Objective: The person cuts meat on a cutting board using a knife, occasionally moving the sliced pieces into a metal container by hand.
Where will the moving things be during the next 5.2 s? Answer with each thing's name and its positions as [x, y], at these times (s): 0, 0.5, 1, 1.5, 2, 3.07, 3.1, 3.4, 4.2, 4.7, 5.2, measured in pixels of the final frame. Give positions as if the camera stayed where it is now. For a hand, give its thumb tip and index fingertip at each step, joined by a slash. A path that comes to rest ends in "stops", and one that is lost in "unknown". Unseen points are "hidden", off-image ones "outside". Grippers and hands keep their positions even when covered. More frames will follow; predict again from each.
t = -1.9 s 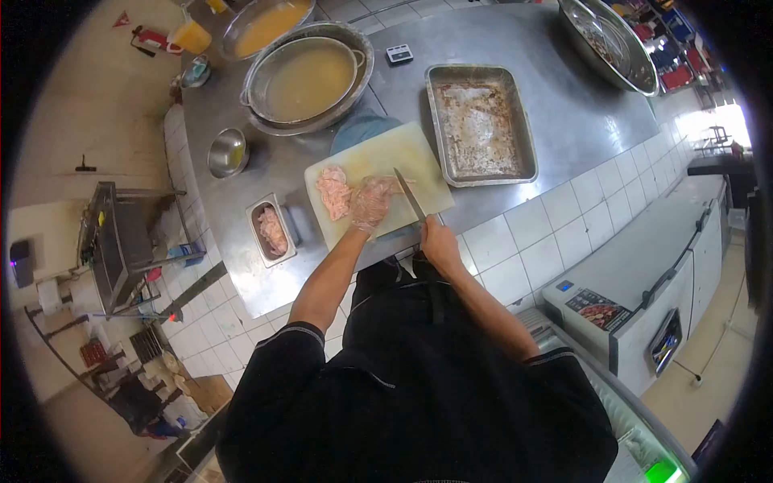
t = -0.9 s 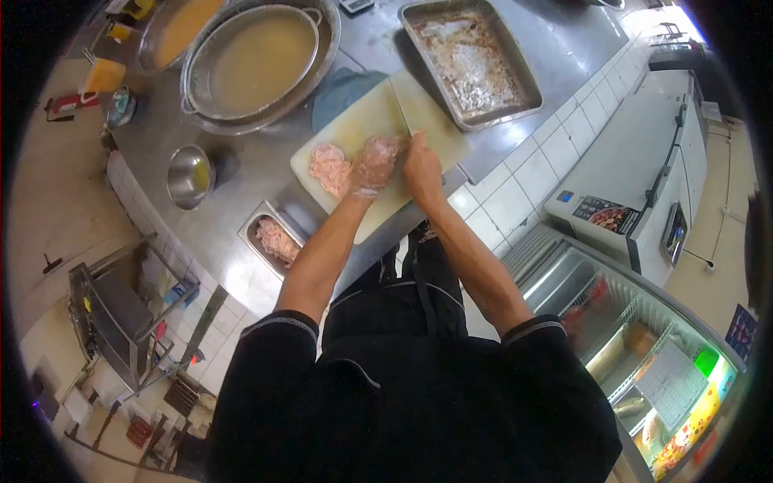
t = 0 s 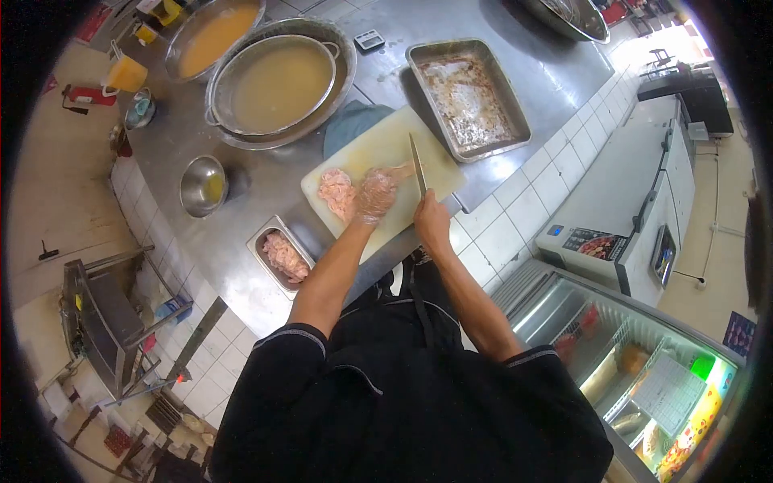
kitchen knife: [419, 170] [418, 177] [428, 166] [392, 150] [398, 168] [467, 184] [474, 185] [502, 191] [492, 183] [488, 198] [495, 204]
piece of raw meat: [397, 173] [400, 172] [396, 173] [387, 173] [391, 176] [395, 169] [397, 169] [417, 152] [279, 251] hidden hidden
left hand: [393, 184]/[397, 175] [399, 179]/[400, 175] [395, 181]/[399, 175] [388, 183]/[392, 173] [387, 185]/[392, 174] [395, 176]/[386, 166] [397, 173]/[386, 164] [431, 151]/[421, 147] [285, 248]/[283, 246] [355, 215]/[343, 218] [335, 213]/[336, 217]
right hand: [423, 199]/[426, 199] [429, 210]/[431, 206] [431, 196]/[435, 197] [401, 178]/[404, 176] [409, 202]/[410, 196] [470, 210]/[469, 211] [475, 213]/[474, 213] [504, 215]/[503, 218] [501, 206]/[499, 208] [493, 223]/[490, 224] [497, 231]/[496, 234]

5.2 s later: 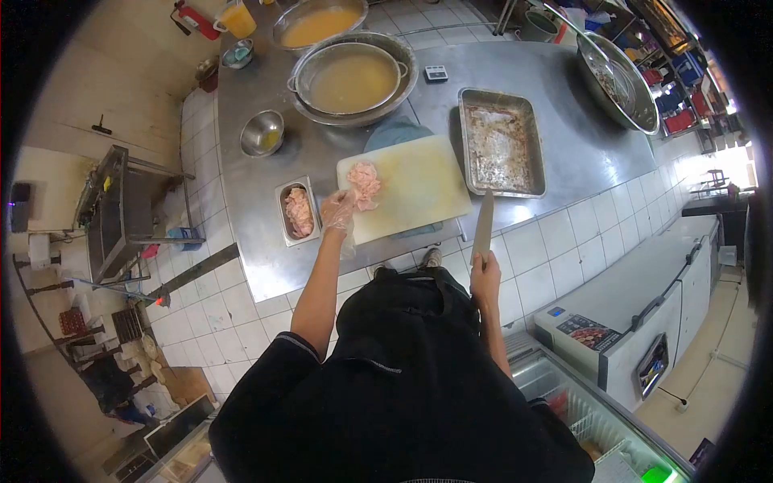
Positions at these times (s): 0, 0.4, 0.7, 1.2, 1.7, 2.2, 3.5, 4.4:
kitchen knife: [484, 229] [485, 232] [490, 235] [494, 237] [496, 237] [470, 223] [420, 170] [437, 179]
piece of raw meat: [354, 197] [369, 180] [413, 195] [420, 197] [419, 187] [432, 193] [421, 192] [414, 195]
left hand: [354, 192]/[354, 197] [383, 177]/[384, 179] [404, 190]/[401, 187] [423, 197]/[414, 196] [426, 184]/[422, 191] [440, 189]/[427, 192] [415, 200]/[421, 193] [410, 204]/[419, 195]
right hand: [479, 252]/[478, 258] [479, 256]/[478, 260] [484, 258]/[482, 262] [489, 259]/[489, 263] [489, 258]/[489, 262] [470, 244]/[472, 247] [431, 196]/[433, 191] [442, 205]/[445, 207]

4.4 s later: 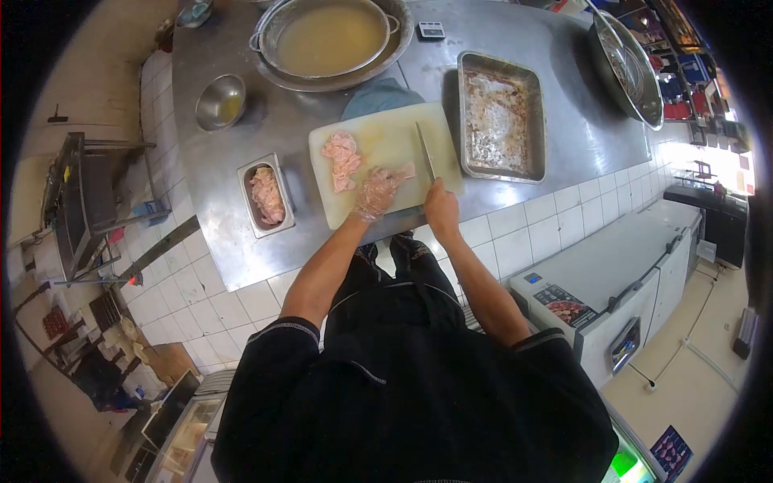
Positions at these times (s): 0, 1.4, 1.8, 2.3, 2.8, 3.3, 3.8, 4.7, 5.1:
kitchen knife: [428, 157] [397, 155] [463, 176] [492, 206] [480, 206] [445, 196] [455, 204] [471, 217] [481, 216]
piece of raw meat: [400, 174] [399, 176] [406, 174] [423, 157] [364, 202] [257, 200] hidden hidden hidden
piece of raw meat: hidden hidden hidden hidden hidden hidden hidden [363, 168] [423, 161]
left hand: [395, 185]/[406, 175] [390, 183]/[395, 177] [400, 179]/[394, 170] [431, 162]/[429, 160] [378, 197]/[378, 198] [260, 191]/[256, 187] [348, 183]/[354, 173] [376, 159]/[369, 165] [427, 150]/[422, 164]
right hand: [433, 188]/[436, 189] [409, 189]/[411, 182] [461, 202]/[462, 204] [488, 232]/[487, 233] [480, 230]/[479, 233] [448, 224]/[451, 226] [455, 232]/[456, 234] [468, 242]/[467, 240] [474, 240]/[473, 240]

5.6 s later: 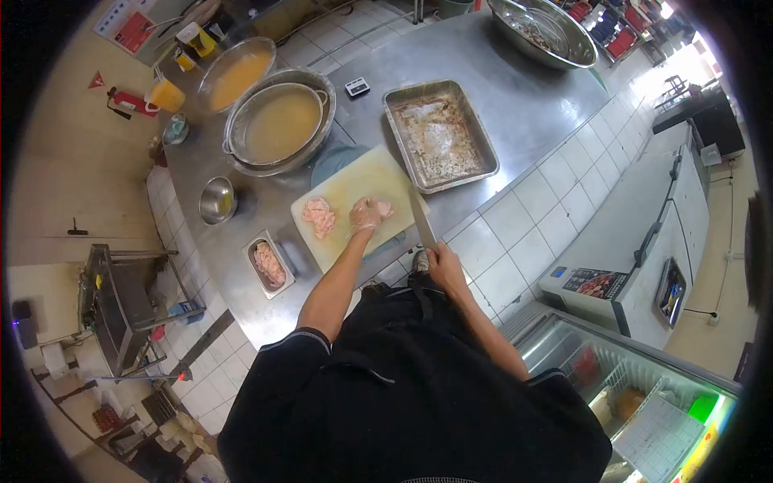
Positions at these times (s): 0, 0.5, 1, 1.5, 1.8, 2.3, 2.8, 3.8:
kitchen knife: [422, 223] [396, 219] [399, 218] [400, 218] [398, 216] [403, 215] [435, 232] [401, 214]
left hand: [377, 196]/[373, 205] [371, 200]/[366, 210] [368, 202]/[365, 206] [366, 200]/[362, 203] [357, 211]/[352, 205] [376, 218]/[376, 213] [389, 217]/[383, 208] [372, 205]/[365, 210]
right hand: [430, 249]/[433, 248] [407, 240]/[413, 239] [411, 239]/[416, 239] [411, 239]/[415, 239] [409, 239]/[414, 239] [413, 239]/[416, 240] [438, 253]/[442, 255] [410, 237]/[415, 237]

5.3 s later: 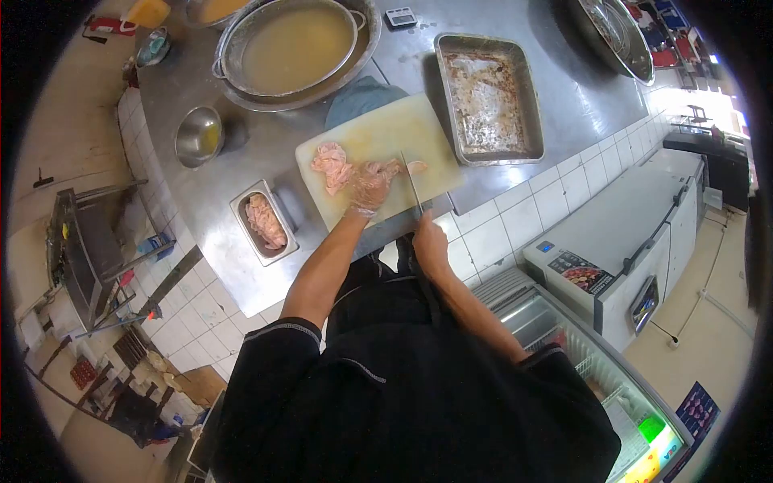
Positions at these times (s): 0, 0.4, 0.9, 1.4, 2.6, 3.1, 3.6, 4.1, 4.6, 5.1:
kitchen knife: [413, 188] [426, 154] [402, 163] [453, 186] [413, 183] [411, 182] [391, 150] [415, 205] [397, 166] [379, 164]
piece of raw meat: [393, 168] [387, 173] [379, 176] [380, 176] [394, 177] [396, 181] [392, 180] [399, 177] [380, 183] [376, 187]
left hand: [393, 171]/[397, 165] [387, 179]/[400, 174] [373, 179]/[377, 175] [380, 175]/[368, 178] [388, 177]/[379, 180] [392, 191]/[393, 181] [391, 189]/[395, 180] [390, 184]/[398, 176] [375, 191]/[389, 183] [373, 189]/[377, 184]
right hand: [422, 225]/[425, 220] [428, 187]/[432, 186] [405, 193]/[411, 197] [450, 215]/[452, 219] [425, 214]/[429, 214] [422, 215]/[426, 215] [406, 183]/[408, 172] [427, 237]/[429, 233] [407, 199]/[410, 198] [393, 203]/[395, 195]

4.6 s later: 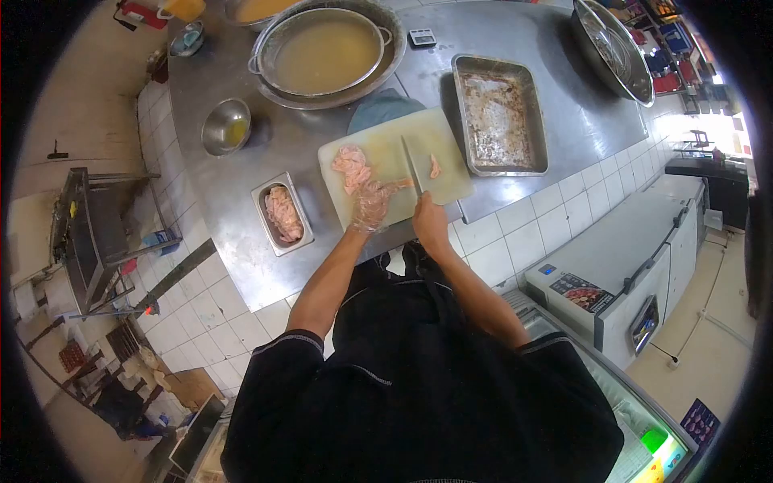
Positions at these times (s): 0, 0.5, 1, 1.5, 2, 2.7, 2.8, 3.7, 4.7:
kitchen knife: [413, 170] [397, 168] [413, 217] [419, 181] [405, 184] [422, 155] [433, 159] [502, 198] [450, 200]
piece of raw meat: [396, 185] [392, 189] [397, 189] [401, 184] [391, 185] [389, 186] [387, 183] [425, 184] hidden
left hand: [392, 192]/[405, 185] [389, 190]/[393, 186] [390, 189]/[394, 185] [389, 190]/[394, 185] [388, 189]/[396, 183] [390, 190]/[396, 184] [392, 189]/[394, 183] [434, 192]/[430, 193] [354, 190]/[350, 188]
right hand: [420, 201]/[423, 202] [407, 205]/[409, 198] [421, 249]/[424, 247] [425, 215]/[428, 211] [418, 218]/[421, 213] [431, 188]/[435, 184] [441, 189]/[445, 185] [501, 223]/[500, 224] [455, 229]/[458, 229]

